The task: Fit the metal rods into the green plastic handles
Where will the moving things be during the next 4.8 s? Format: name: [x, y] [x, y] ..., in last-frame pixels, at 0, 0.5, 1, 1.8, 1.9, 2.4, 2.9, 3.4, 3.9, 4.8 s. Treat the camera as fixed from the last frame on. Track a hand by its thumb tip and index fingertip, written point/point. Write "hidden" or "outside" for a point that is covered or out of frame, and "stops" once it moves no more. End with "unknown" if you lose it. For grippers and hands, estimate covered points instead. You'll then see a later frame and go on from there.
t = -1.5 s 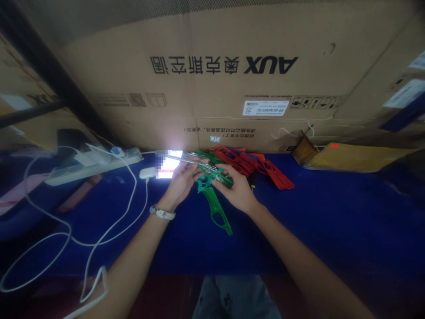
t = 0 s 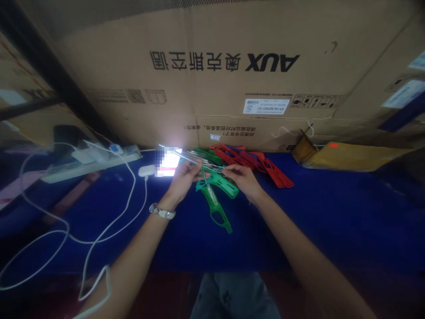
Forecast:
green plastic handle with wires: [222, 183] [221, 183] [219, 177] [216, 176] [217, 175] [217, 171] [223, 165] [220, 169] stops
thin metal rod: [178, 154] [176, 154] [177, 158] [167, 153] [164, 152] [172, 145] [181, 142] [184, 149] stops
left hand: [206, 163]/[202, 162] [205, 162]/[201, 161] [202, 159]/[202, 163] [183, 155]/[185, 163] [180, 154]/[181, 164] [179, 141]/[176, 158] [198, 142]/[216, 145] [199, 145]/[213, 146] [202, 146]/[215, 146] [193, 146]/[211, 147]
right hand: [220, 170]/[222, 171] [219, 174]/[221, 170] [215, 180]/[219, 176] [218, 182]/[214, 173] [218, 181]/[214, 172] [220, 179]/[215, 174] [224, 169]/[223, 170] [221, 176]/[218, 172] [218, 182]/[214, 175] [218, 183]/[212, 176]

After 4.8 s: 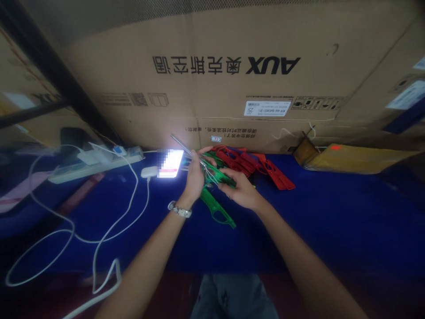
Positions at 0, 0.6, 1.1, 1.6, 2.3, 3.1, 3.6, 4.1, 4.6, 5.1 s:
left hand: [194, 149]/[212, 149] [191, 150]/[209, 146] [199, 150]/[210, 157] [205, 156]/[202, 160] [205, 160]/[203, 163] [206, 159]/[204, 162] [204, 157]/[206, 162] [207, 159]/[208, 162] [204, 155]/[205, 159] [204, 157]/[203, 160]
right hand: [218, 185]/[212, 178] [218, 185]/[212, 178] [216, 186]/[213, 177] [217, 182]/[212, 173] [216, 184]/[212, 174] [218, 176]/[214, 175] [220, 176]/[215, 176] [222, 177]/[217, 171] [221, 176]/[216, 170] [230, 181]/[217, 173]

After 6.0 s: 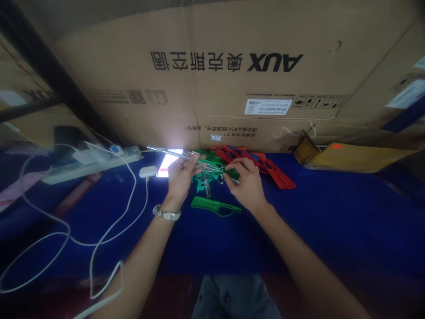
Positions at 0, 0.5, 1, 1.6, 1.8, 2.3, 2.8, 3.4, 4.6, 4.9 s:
right hand: [227, 174]/[226, 169] [226, 175]/[225, 171] [225, 176]/[226, 174] [221, 181]/[221, 180] [222, 181]/[221, 181] [222, 176]/[222, 176] [226, 177]/[225, 178] [221, 176]/[219, 176] [223, 177]/[223, 176] [223, 176]/[222, 174]

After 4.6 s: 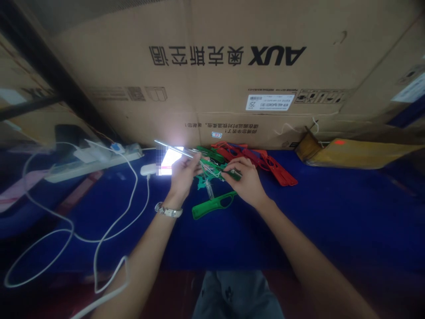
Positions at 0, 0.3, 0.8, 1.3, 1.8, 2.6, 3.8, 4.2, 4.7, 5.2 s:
thin metal rod: [175, 149] [172, 150] [172, 149] [172, 149] [173, 149] [181, 150] [172, 145] [170, 148] [177, 158] [173, 159]
left hand: [204, 153]/[202, 156] [202, 152]/[200, 156] [203, 151]/[201, 155] [201, 150]/[201, 155] [202, 151]/[201, 156] [206, 152]/[205, 157] [198, 149]/[201, 155] [194, 146]/[199, 157] [218, 168]/[213, 167] [214, 159]/[210, 160]
right hand: [223, 174]/[224, 173] [224, 173]/[223, 171] [219, 176]/[222, 175] [221, 174]/[221, 176] [221, 174]/[218, 174] [219, 183]/[221, 180] [217, 182]/[221, 184] [222, 173]/[225, 174] stops

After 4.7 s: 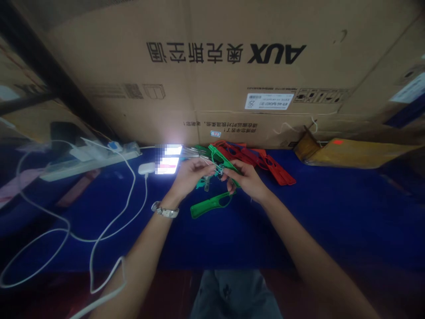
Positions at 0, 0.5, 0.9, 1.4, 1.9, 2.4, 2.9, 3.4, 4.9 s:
thin metal rod: [175, 157] [171, 158] [175, 159] [179, 163] [172, 167] [168, 190] [162, 169] [172, 144] [159, 142]
left hand: [217, 167]/[212, 166] [212, 158]/[209, 159] [219, 166]/[213, 166] [223, 176]/[218, 165] [220, 171]/[217, 169] [218, 169]/[215, 169] [205, 155]/[197, 160] [195, 147]/[199, 155] [195, 150]/[196, 154]
right hand: [222, 170]/[225, 171] [221, 171]/[225, 173] [222, 169]/[227, 171] [224, 170]/[227, 172] [224, 172]/[227, 175] [223, 173]/[227, 176] [226, 169]/[232, 172] [222, 178]/[227, 180] [224, 166]/[228, 174]

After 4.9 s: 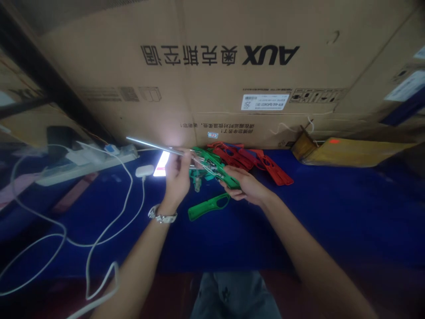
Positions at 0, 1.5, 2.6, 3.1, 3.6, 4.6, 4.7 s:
thin metal rod: [154, 145] [167, 145] [170, 150] [166, 150] [161, 152] [159, 149] [159, 148]
right hand: [220, 168]/[225, 176] [217, 179]/[219, 188] [216, 176]/[227, 175] [215, 179]/[223, 174] [214, 178]/[221, 172] [219, 176]/[223, 168] [219, 178]/[221, 168]

